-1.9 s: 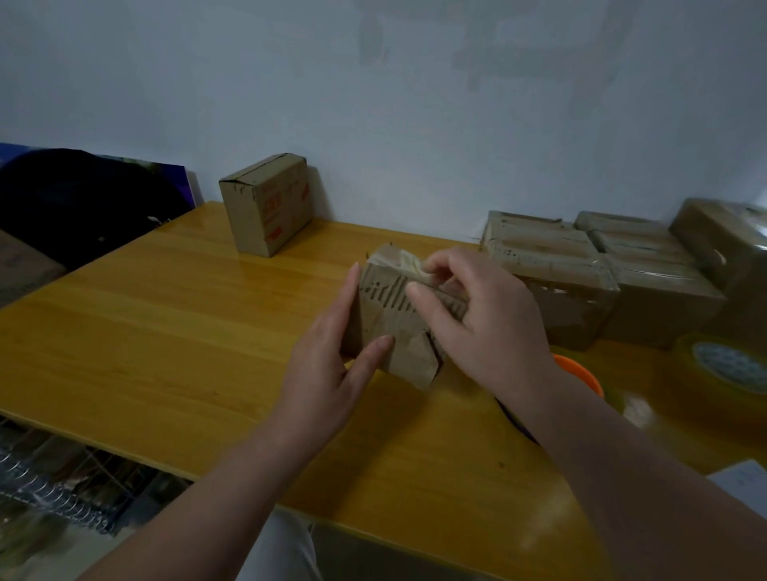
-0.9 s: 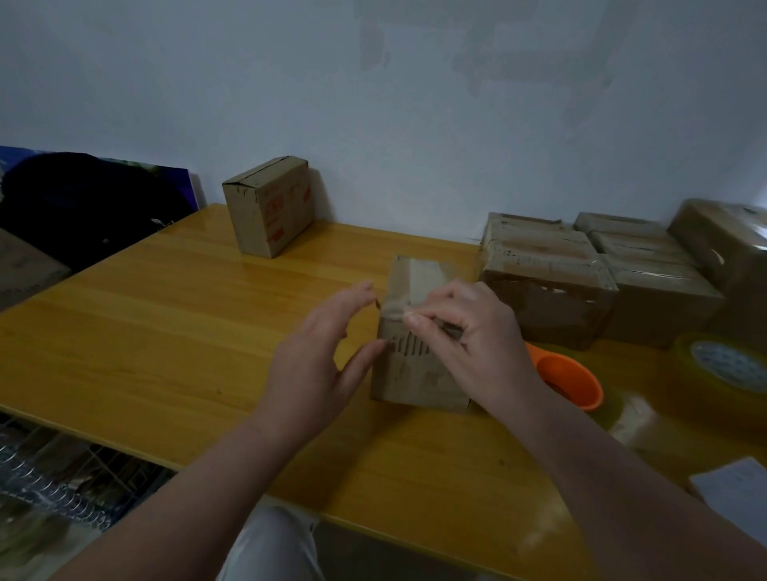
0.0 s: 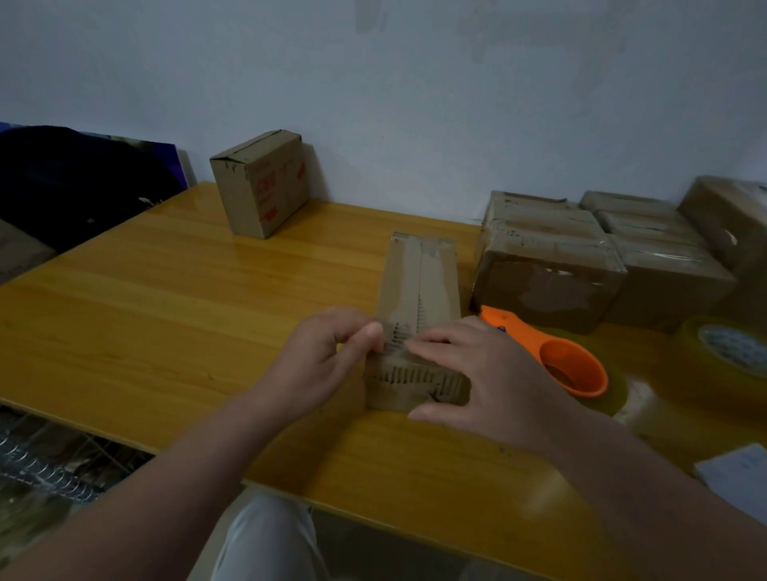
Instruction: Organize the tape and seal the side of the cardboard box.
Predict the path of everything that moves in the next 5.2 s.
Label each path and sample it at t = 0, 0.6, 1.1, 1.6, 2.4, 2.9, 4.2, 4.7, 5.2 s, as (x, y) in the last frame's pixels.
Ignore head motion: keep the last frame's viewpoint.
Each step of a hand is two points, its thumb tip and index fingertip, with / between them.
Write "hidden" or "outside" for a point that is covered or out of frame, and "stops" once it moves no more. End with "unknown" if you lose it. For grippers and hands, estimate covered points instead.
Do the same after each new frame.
long narrow cardboard box: (418, 320) (414, 316) (416, 317) (418, 319) (429, 315) (359, 333) (409, 304) stops
orange and blue tape dispenser: (554, 365) (554, 365) (554, 365) (554, 365) (558, 378) (540, 355) (538, 340) (517, 315) (509, 331)
left hand: (380, 326)/(381, 348) (386, 323)/(408, 310) (387, 323)/(406, 310) (388, 324)/(407, 310) (490, 331)/(436, 288) (292, 360)/(361, 281) (370, 340)/(420, 306) (425, 253)/(436, 287) (411, 283)/(413, 295)
right hand: (406, 411)/(401, 337) (409, 422)/(369, 342) (424, 438)/(375, 365) (421, 431)/(375, 354) (511, 379)/(529, 348) (513, 341)/(520, 304) (553, 355)/(553, 282) (533, 352)/(531, 254) (518, 358)/(504, 259)

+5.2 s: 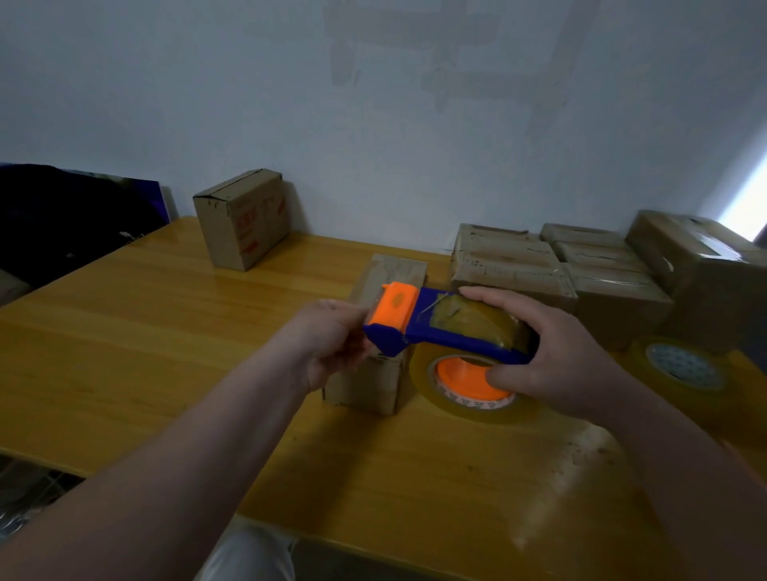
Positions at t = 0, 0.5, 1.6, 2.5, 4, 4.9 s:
orange and blue tape dispenser: (461, 353) (494, 374) (473, 392) (478, 395) (505, 425) (500, 397)
left hand: (380, 312)/(381, 323) (314, 321)/(312, 339) (307, 323)/(325, 325) (421, 396)/(397, 330) (376, 384)/(413, 324) (374, 353)/(405, 320)
right hand: (475, 378)/(457, 289) (508, 395)/(470, 320) (490, 418)/(457, 339) (488, 420)/(460, 338) (491, 411)/(444, 381) (420, 404)/(427, 330)

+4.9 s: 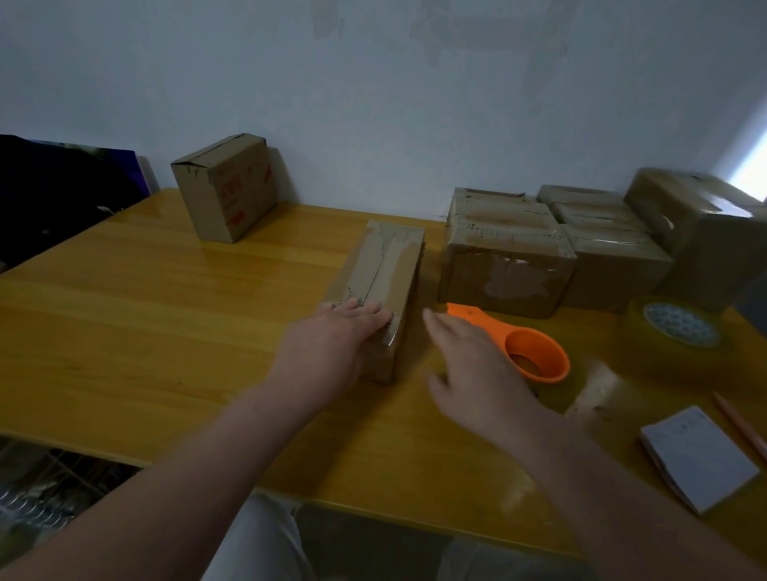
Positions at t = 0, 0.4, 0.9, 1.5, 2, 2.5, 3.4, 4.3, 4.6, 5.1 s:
long narrow cardboard box: (374, 298) (375, 298) (379, 304) (379, 302) (373, 275) (375, 257) (384, 269) (379, 320) stops
left hand: (369, 319)/(401, 284) (372, 327)/(396, 303) (378, 325)/(384, 324) (363, 322)/(381, 302) (366, 259)/(346, 204) (360, 212)/(343, 179) (342, 221)/(336, 176) (356, 327)/(370, 321) (355, 328)/(371, 321) (350, 321)/(370, 319)
right hand: (418, 368)/(424, 294) (401, 376)/(398, 332) (393, 355)/(394, 306) (383, 344)/(387, 332) (414, 213)/(416, 229) (397, 188)/(406, 201) (412, 196)/(416, 209) (394, 366)/(382, 345) (401, 413)/(367, 353) (371, 408)/(334, 343)

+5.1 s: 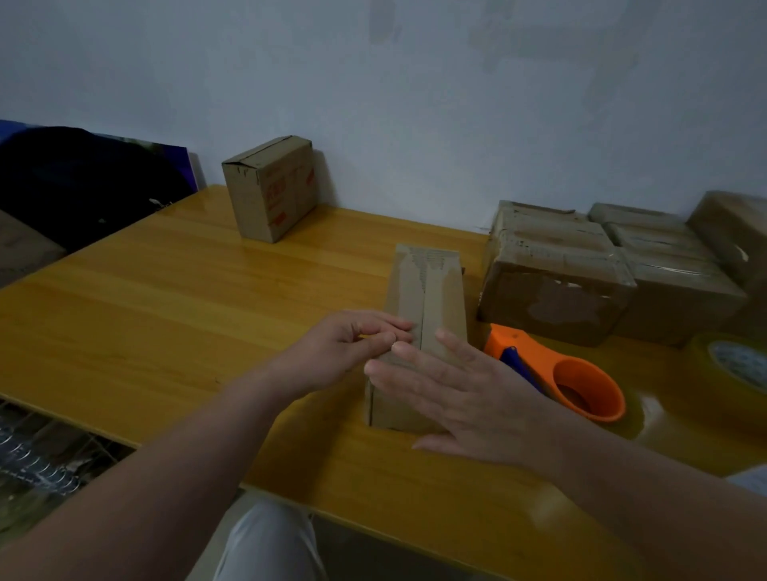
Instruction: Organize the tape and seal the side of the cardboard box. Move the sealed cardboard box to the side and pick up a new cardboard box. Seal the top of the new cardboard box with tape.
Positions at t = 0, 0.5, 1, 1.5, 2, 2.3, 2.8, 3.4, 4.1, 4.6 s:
long narrow cardboard box: (421, 334) (422, 336) (423, 336) (451, 273) (461, 230) (463, 226) (464, 209) stops
orange and blue tape dispenser: (563, 385) (563, 385) (563, 385) (563, 385) (563, 385) (563, 385) (563, 385) (563, 385) (539, 387) (618, 255)
cardboard box with red print: (271, 188) (271, 188) (271, 188) (271, 188) (271, 188) (271, 188) (275, 181) (340, 234) (418, 312) (424, 317)
left hand: (393, 336)/(413, 336) (392, 338)/(413, 337) (393, 335)/(414, 335) (366, 292)/(387, 282) (376, 263)/(391, 255) (362, 250)/(374, 243) (278, 174)/(245, 138) (321, 220)/(313, 180) (390, 287)/(391, 249) (387, 296)/(408, 255)
right hand: (408, 429)/(377, 360) (421, 441)/(374, 383) (418, 434)/(372, 386) (414, 369)/(381, 328) (434, 280)/(425, 268) (431, 276)/(429, 265) (370, 224)/(373, 229) (395, 227)/(398, 223) (538, 387)/(540, 347) (566, 252)/(624, 168)

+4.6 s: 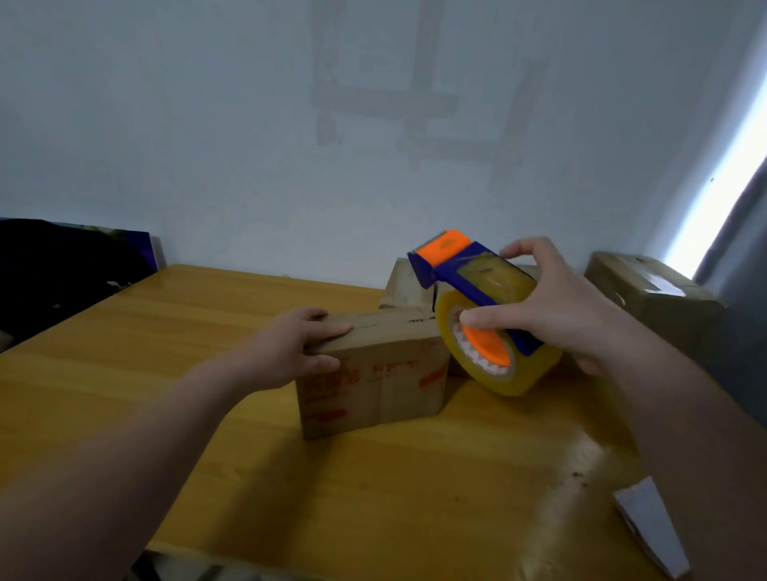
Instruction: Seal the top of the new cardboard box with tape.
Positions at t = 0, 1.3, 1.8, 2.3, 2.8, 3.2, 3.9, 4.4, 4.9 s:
orange and blue tape dispenser: (488, 314) (441, 297) (445, 297) (434, 309) (434, 310) (436, 306) (555, 332) (552, 368) (457, 358)
cardboard box with red print: (372, 373) (392, 387) (392, 387) (392, 387) (392, 387) (393, 388) (412, 387) (412, 386) (344, 369)
left hand: (338, 357)/(355, 321) (360, 285)/(371, 309) (308, 302)/(309, 306) (307, 337)/(302, 352) (311, 334)/(320, 337) (380, 347)/(342, 297) (409, 349)/(373, 300) (490, 382)/(438, 317) (405, 371)/(386, 309)
right hand: (455, 314)/(490, 254) (434, 293)/(415, 238) (443, 299)/(406, 250) (424, 303)/(388, 263) (424, 300)/(389, 264) (423, 298)/(400, 259) (548, 328)/(517, 280) (555, 376)/(527, 315) (459, 368)/(443, 307)

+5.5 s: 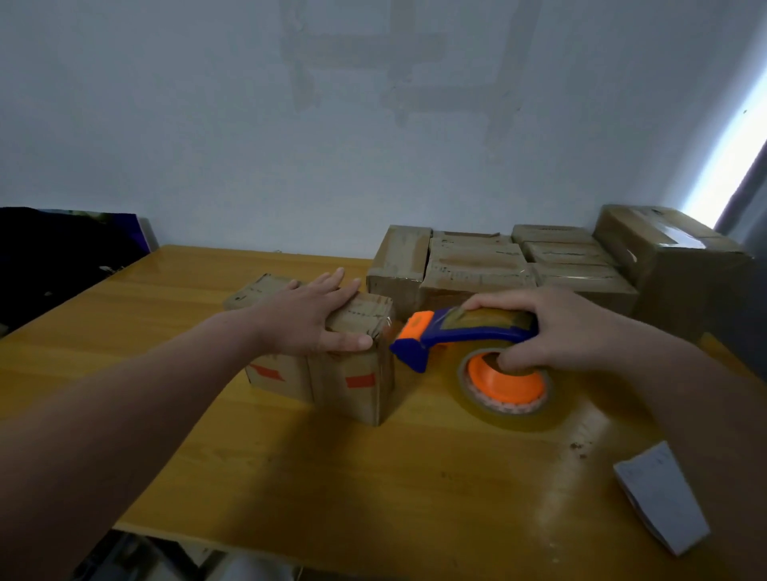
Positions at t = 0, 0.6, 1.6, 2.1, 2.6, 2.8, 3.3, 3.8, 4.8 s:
orange and blue tape dispenser: (489, 363) (473, 356) (456, 372) (460, 365) (422, 309) (416, 311) (395, 305) (441, 315) (413, 360)
left hand: (372, 342)/(361, 279) (390, 315)/(370, 276) (369, 332)/(363, 283) (317, 351)/(353, 321) (343, 257)/(347, 282) (337, 275)/(339, 287) (305, 281)/(302, 285) (247, 308)/(242, 321) (236, 314)/(263, 318)
right hand: (489, 361)/(452, 307) (463, 335)/(430, 303) (444, 370)/(455, 317) (459, 378)/(456, 324) (429, 327)/(429, 255) (424, 328)/(422, 256) (403, 322)/(392, 245) (461, 319)/(424, 268) (429, 375)/(401, 318)

